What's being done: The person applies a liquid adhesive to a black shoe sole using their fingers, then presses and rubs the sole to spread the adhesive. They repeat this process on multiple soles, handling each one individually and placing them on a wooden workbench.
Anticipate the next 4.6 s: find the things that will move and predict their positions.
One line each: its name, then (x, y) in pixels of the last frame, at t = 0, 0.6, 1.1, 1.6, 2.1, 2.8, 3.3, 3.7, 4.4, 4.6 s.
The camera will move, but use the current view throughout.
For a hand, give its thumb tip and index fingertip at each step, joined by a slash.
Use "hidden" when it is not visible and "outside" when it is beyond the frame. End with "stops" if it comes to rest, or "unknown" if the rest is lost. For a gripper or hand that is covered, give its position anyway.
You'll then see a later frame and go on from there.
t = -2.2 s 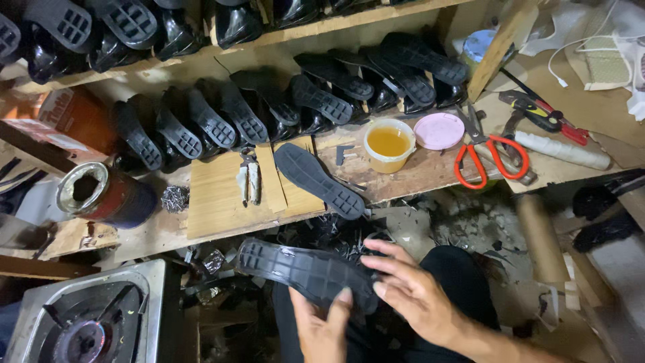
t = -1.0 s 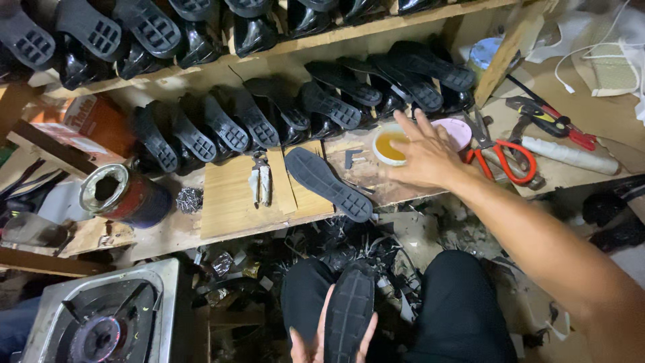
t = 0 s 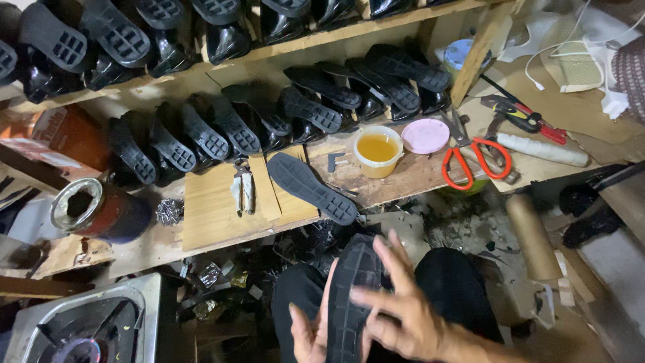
black rubber shoe sole: (352, 300) (348, 302) (347, 289) (343, 269) (331, 264) (374, 181) outside outside outside outside
left hand: (286, 307)/(340, 262) (285, 299)/(345, 262) (286, 272)/(342, 239) (286, 248)/(334, 215) (297, 266)/(299, 223) (277, 191)/(265, 178) (297, 209)/(291, 193) stops
right hand: (374, 327)/(359, 296) (363, 341)/(352, 318) (369, 324)/(355, 302) (358, 362)/(341, 338) (364, 338)/(359, 281) (416, 218)/(396, 179) (353, 20)/outside outside (337, 111)/(311, 88) (344, 195)/(316, 172)

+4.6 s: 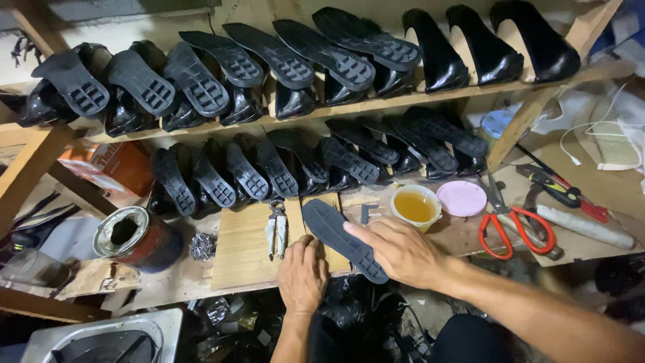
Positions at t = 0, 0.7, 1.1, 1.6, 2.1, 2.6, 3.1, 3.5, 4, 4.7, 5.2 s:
black rubber shoe sole: (341, 238) (341, 238) (341, 238) (343, 237) (338, 285) (342, 333) (357, 361) outside outside outside (352, 361)
left hand: (320, 257)/(316, 239) (315, 260)/(311, 242) (313, 259)/(309, 241) (314, 258)/(310, 241) (275, 279)/(297, 258) (341, 327)/(339, 306) (345, 347)/(349, 323) (359, 355)/(365, 327) (365, 362)/(365, 326) outside/(374, 335) (321, 338)/(322, 315)
right hand: (375, 246)/(350, 221) (371, 246)/(365, 226) (368, 242)/(364, 220) (350, 278)/(347, 242) (353, 318)/(343, 281) (399, 236)/(403, 203) (402, 309)/(391, 296) (405, 343)/(383, 328) outside/(395, 343) outside/(391, 325) outside/(381, 350)

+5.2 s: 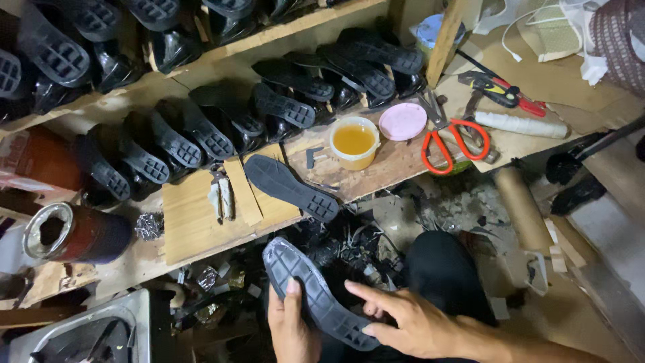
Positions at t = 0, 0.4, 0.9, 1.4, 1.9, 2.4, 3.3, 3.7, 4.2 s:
black rubber shoe sole: (315, 297) (315, 289) (311, 289) (322, 276) (334, 275) (332, 272) (340, 312) (358, 310) (343, 307)
left hand: (293, 283)/(293, 263) (331, 305)/(318, 274) (337, 302)/(319, 274) (334, 303)/(330, 271) (342, 307)/(344, 268) (337, 293)/(340, 263) (304, 324)/(319, 300) (362, 321)/(359, 285) (348, 316)/(334, 278)
right hand: (369, 333)/(349, 282) (365, 276)/(356, 242) (344, 177)/(347, 144) (365, 257)/(352, 247) (377, 291)/(366, 303) (374, 278)/(356, 280) (395, 274)/(379, 216) (348, 241)/(339, 216) (342, 162)/(346, 136)

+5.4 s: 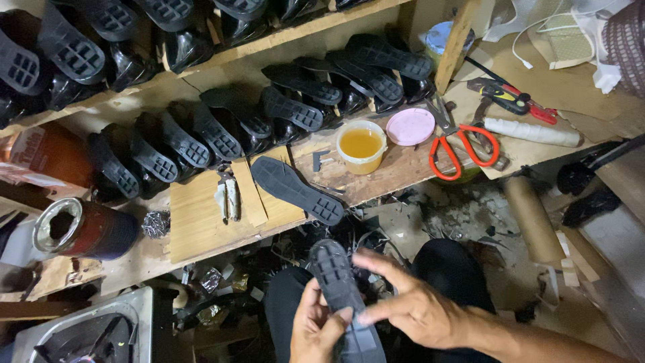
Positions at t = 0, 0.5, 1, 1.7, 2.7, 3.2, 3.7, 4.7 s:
black rubber shoe sole: (346, 306) (348, 298) (341, 294) (318, 290) (349, 301) (324, 282) (352, 328) (344, 317)
left hand: (348, 314)/(336, 275) (355, 328)/(346, 276) (350, 335)/(343, 273) (330, 309)/(313, 265) (351, 352)/(347, 286) (358, 333)/(331, 277) (301, 323)/(352, 294) (289, 323)/(335, 286)
right hand: (386, 308)/(364, 316) (378, 305)/(363, 287) (381, 298)/(357, 289) (383, 316)/(361, 313) (387, 291)/(367, 294) (382, 326)/(363, 268) (396, 295)/(361, 258) (348, 170)/(356, 139)

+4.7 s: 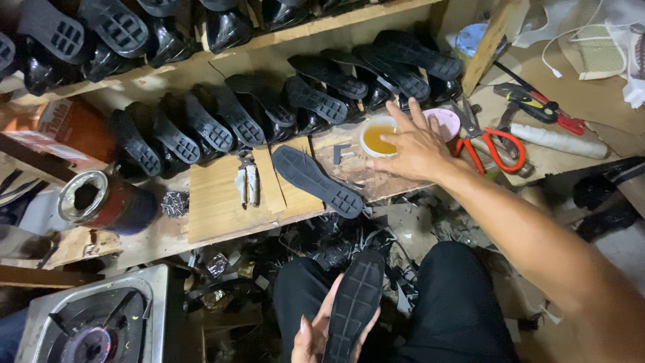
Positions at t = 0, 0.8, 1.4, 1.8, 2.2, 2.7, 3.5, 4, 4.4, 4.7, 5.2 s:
black rubber shoe sole: (353, 311) (340, 301) (354, 302) (347, 304) (341, 305) (337, 304) (342, 301) (337, 299) (343, 290) (349, 298) (347, 298)
left hand: (299, 312)/(345, 279) (273, 309)/(331, 266) (283, 308)/(345, 266) (285, 302)/(342, 265) (277, 307)/(330, 266) (270, 307)/(324, 266) (272, 305)/(331, 258) (272, 283)/(327, 240) (285, 269)/(336, 231) (284, 277)/(342, 238) (280, 286)/(326, 243)
right hand: (367, 166)/(376, 135) (383, 213)/(376, 225) (375, 278)/(363, 256) (352, 331)/(348, 304) (368, 175)/(374, 147) (376, 165)/(387, 154) outside/(347, 345) outside/(344, 339) outside/(343, 340) (366, 334)/(353, 296) (361, 336)/(355, 298)

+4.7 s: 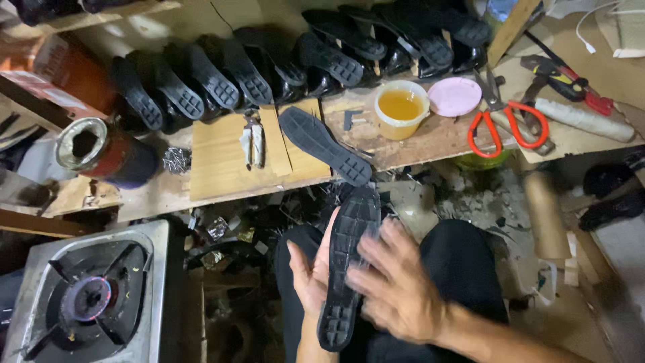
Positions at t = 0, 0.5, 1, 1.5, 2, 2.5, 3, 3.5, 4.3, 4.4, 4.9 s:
black rubber shoe sole: (349, 266) (347, 267) (331, 246) (366, 218) outside outside outside stops
black rubber shoe sole: (324, 146) (324, 146) (324, 146) (324, 146) (324, 146) (324, 146) (324, 146) (324, 146) (319, 151) (321, 151) (286, 212)
left hand: (285, 242)/(345, 208) (281, 250)/(329, 213) (299, 248)/(299, 209) (274, 209)/(276, 183) (282, 158)/(278, 149) (285, 165)/(283, 158) (283, 168)/(281, 159) (279, 167)/(276, 160) (290, 162)/(287, 154) (288, 163)/(288, 151) (291, 203)/(300, 198)
right hand: (364, 301)/(353, 265) (357, 303)/(354, 267) (354, 315)/(356, 253) (402, 262)/(397, 208) outside outside (389, 91)/(382, 61) (360, 181)/(345, 154) (334, 185)/(331, 164) (332, 176)/(332, 155) (374, 139)/(381, 122)

